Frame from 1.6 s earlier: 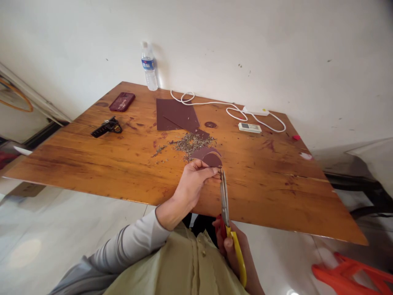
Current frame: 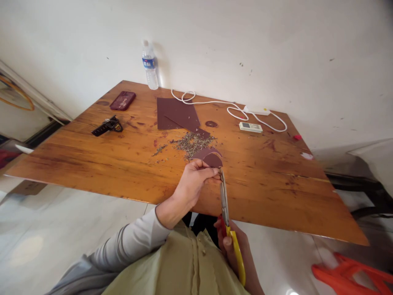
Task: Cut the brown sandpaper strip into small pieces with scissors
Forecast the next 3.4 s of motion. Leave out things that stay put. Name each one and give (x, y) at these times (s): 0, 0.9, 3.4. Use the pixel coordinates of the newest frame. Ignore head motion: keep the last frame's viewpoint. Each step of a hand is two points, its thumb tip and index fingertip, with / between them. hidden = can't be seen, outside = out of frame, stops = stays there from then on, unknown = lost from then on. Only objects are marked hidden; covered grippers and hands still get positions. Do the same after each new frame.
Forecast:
curled brown sandpaper strip: (212, 157) (213, 158) (208, 190)
left hand: (223, 170)/(209, 171) (221, 171)/(210, 172) (214, 207)/(203, 201)

